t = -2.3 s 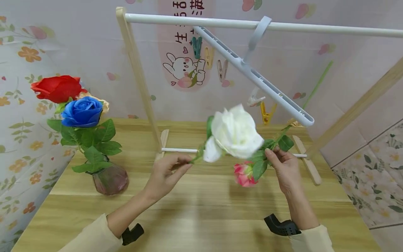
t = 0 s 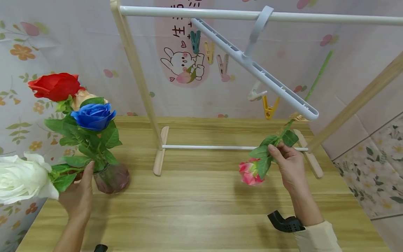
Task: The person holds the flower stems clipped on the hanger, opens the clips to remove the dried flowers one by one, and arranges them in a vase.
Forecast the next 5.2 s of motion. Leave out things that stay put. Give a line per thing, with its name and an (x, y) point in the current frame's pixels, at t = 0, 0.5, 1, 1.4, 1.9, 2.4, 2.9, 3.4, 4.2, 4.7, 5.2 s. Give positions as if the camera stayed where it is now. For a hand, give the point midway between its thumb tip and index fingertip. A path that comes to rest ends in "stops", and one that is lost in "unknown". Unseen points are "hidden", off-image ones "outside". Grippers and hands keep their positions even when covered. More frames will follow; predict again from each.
white rose: (31, 178) (45, 160) (56, 164) stops
pink rose: (261, 161) (259, 161) (260, 161) (262, 171) (271, 181) (270, 182) (267, 182) (268, 191) (281, 220) (314, 203) (231, 138)
pale orange clothespin: (300, 118) (300, 118) (300, 118) (300, 118) (300, 118) (308, 125) (306, 127) (311, 127) (303, 104) stops
left hand: (79, 160) (85, 162) (102, 182) (194, 159) (291, 130) (304, 123) (301, 127) (304, 128) (270, 160) (259, 165) (200, 148)
right hand: (273, 147) (272, 147) (271, 148) (273, 155) (276, 159) (276, 161) (275, 161) (272, 168) (275, 186) (284, 162) unknown

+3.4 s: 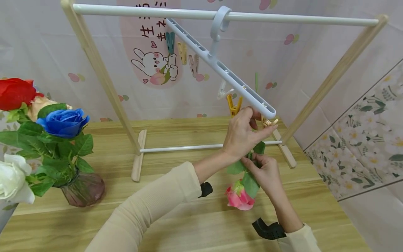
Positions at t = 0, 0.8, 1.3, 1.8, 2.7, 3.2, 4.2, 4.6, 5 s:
pink rose: (244, 185) (256, 212) (283, 193) (203, 137) outside outside (20, 127) (63, 138) (79, 132)
pale orange clothespin: (269, 122) (258, 101) stops
left hand: (271, 123) (243, 155) (232, 161) (173, 150) (37, 142) outside (57, 164) (68, 169) (67, 159)
right hand: (247, 163) (249, 181) (255, 156) unknown

